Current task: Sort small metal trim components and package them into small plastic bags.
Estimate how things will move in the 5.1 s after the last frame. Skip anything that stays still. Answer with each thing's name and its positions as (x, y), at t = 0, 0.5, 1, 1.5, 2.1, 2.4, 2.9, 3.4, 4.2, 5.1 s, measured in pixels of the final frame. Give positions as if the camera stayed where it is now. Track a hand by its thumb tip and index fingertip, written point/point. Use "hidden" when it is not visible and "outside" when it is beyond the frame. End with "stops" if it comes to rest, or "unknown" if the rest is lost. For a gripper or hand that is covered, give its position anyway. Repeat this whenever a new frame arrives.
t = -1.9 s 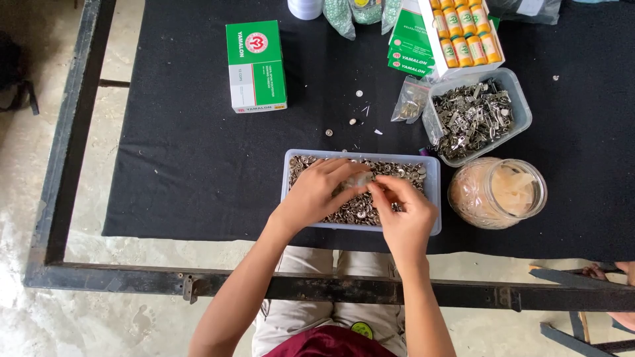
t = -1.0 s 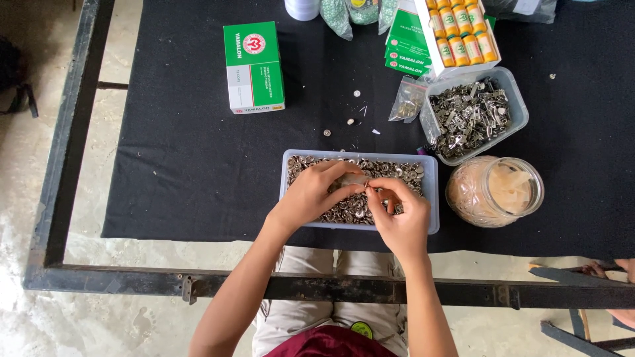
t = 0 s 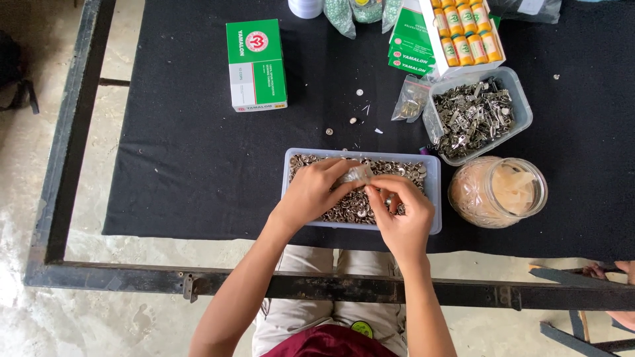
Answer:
small clear plastic bag: (356, 176) (340, 152) (344, 161) (340, 160) (342, 169) (346, 175) (339, 175) (338, 172) (350, 180) (344, 167)
left hand: (361, 184)/(361, 168) (342, 162)/(331, 167) (343, 164)/(336, 174) (355, 174)/(338, 171) (351, 185)/(348, 168) (353, 189)/(351, 181) (356, 191)/(352, 196) (351, 182)/(353, 184) (364, 197)/(361, 167) (351, 180)/(353, 161)

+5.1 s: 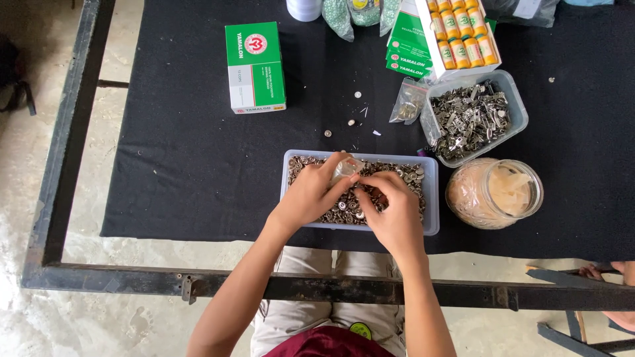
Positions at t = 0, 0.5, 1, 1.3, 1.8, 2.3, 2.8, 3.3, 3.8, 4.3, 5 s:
small clear plastic bag: (345, 170) (344, 169) (347, 181) (346, 184) (342, 176) (345, 184) (326, 168) (315, 157) (307, 145) (334, 169) (334, 168)
left hand: (352, 182)/(354, 163) (354, 178)/(358, 159) (348, 191)/(351, 171) (347, 192)/(356, 176) (346, 188)/(344, 166) (347, 194)/(354, 173) (344, 169)/(334, 167) (334, 153)/(332, 149) (311, 156)/(312, 128) (336, 183)/(341, 152) (326, 179)/(335, 153)
right hand: (359, 190)/(358, 181) (370, 189)/(367, 172) (367, 191)/(367, 174) (365, 196)/(361, 178) (354, 200)/(355, 181) (370, 189)/(365, 176) (343, 208)/(347, 206) (328, 213)/(323, 206) (344, 199)/(341, 196) (371, 191)/(368, 190) (368, 189)/(371, 172)

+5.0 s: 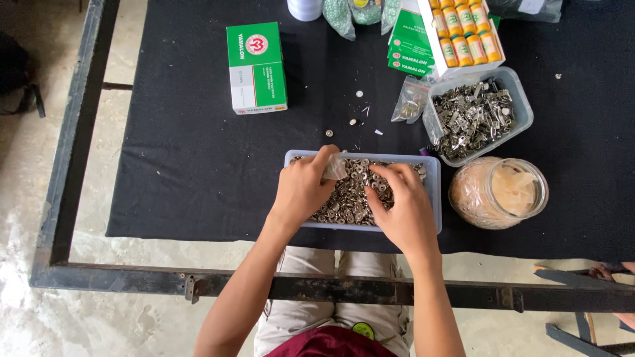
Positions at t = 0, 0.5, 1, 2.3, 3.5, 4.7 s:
left hand: (327, 178)/(336, 153) (338, 179)/(346, 156) (338, 186)/(349, 158) (359, 190)/(360, 159) (345, 186)/(348, 170) (347, 184)/(351, 149)
right hand: (368, 189)/(371, 172) (338, 215)/(338, 206) (361, 186)/(359, 183) (368, 181)/(366, 176) (351, 193)/(351, 180) (361, 183)/(361, 182)

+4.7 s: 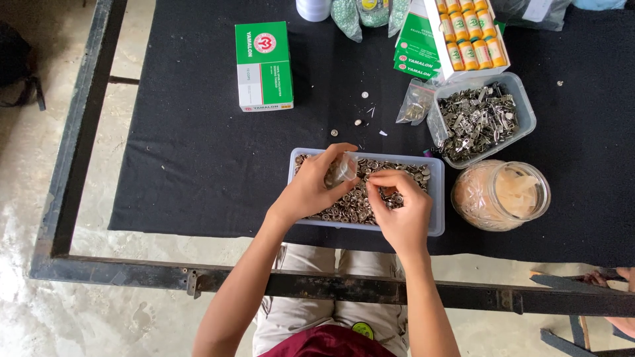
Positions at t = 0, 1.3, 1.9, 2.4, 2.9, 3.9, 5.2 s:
small clear plastic bag: (341, 171) (339, 158) (345, 165) (339, 163) (341, 167) (338, 165) (312, 156)
left hand: (353, 184)/(358, 150) (337, 156)/(345, 158) (355, 175)/(356, 157) (341, 172)/(350, 149) (341, 176)/(355, 161) (340, 176)/(352, 156) (330, 157)/(316, 146)
right hand: (367, 184)/(368, 182) (352, 195)/(354, 176) (366, 186)/(361, 169) (352, 201)/(353, 174) (361, 187)/(359, 170) (348, 201)/(353, 180) (344, 215)/(333, 219)

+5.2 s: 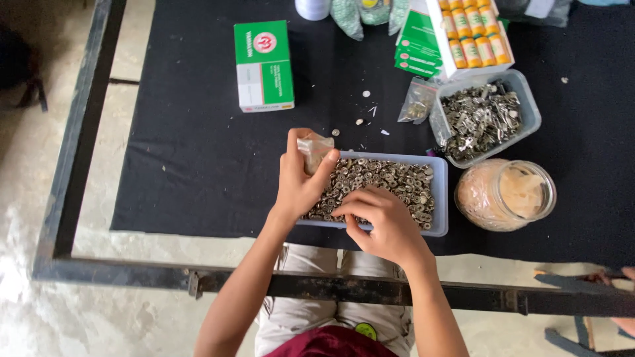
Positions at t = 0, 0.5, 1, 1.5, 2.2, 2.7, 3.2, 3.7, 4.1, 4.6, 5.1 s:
small clear plastic bag: (315, 153) (320, 154) (341, 166) (340, 162) (354, 188) (355, 187) (357, 190) (355, 189) (354, 189) (352, 185) (348, 179)
left hand: (333, 154)/(318, 143) (335, 154)/(338, 155) (353, 172)/(354, 172) (351, 167)/(351, 160) (360, 200)/(369, 182) (354, 196)/(366, 181) (362, 199)/(366, 186) (367, 198)/(375, 184) (370, 197)/(377, 185) (364, 192)/(375, 182) (363, 187)/(369, 176)
right hand: (346, 213)/(335, 218) (376, 197)/(360, 195) (371, 208)/(355, 201) (402, 187)/(392, 172) (390, 190)/(386, 184) (382, 208)/(385, 198) (381, 197)/(386, 197) (379, 188)/(382, 193) (374, 192)/(372, 197) (371, 195)/(380, 192) (377, 193)/(378, 193)

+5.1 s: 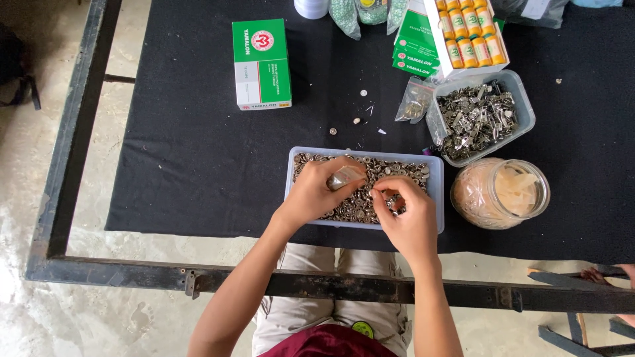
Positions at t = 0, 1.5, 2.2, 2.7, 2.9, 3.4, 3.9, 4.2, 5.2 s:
small clear plastic bag: (345, 178) (352, 188) (350, 185) (347, 183) (354, 189) (353, 183) (355, 183) (355, 183) (361, 188)
right hand: (374, 192)/(375, 191) (372, 196)/(366, 187) (369, 197)/(370, 187) (392, 192)/(389, 186) (388, 194)/(389, 188) (375, 205)/(378, 196) (375, 205)/(380, 198) (383, 195)/(382, 195) (385, 192)/(369, 181)

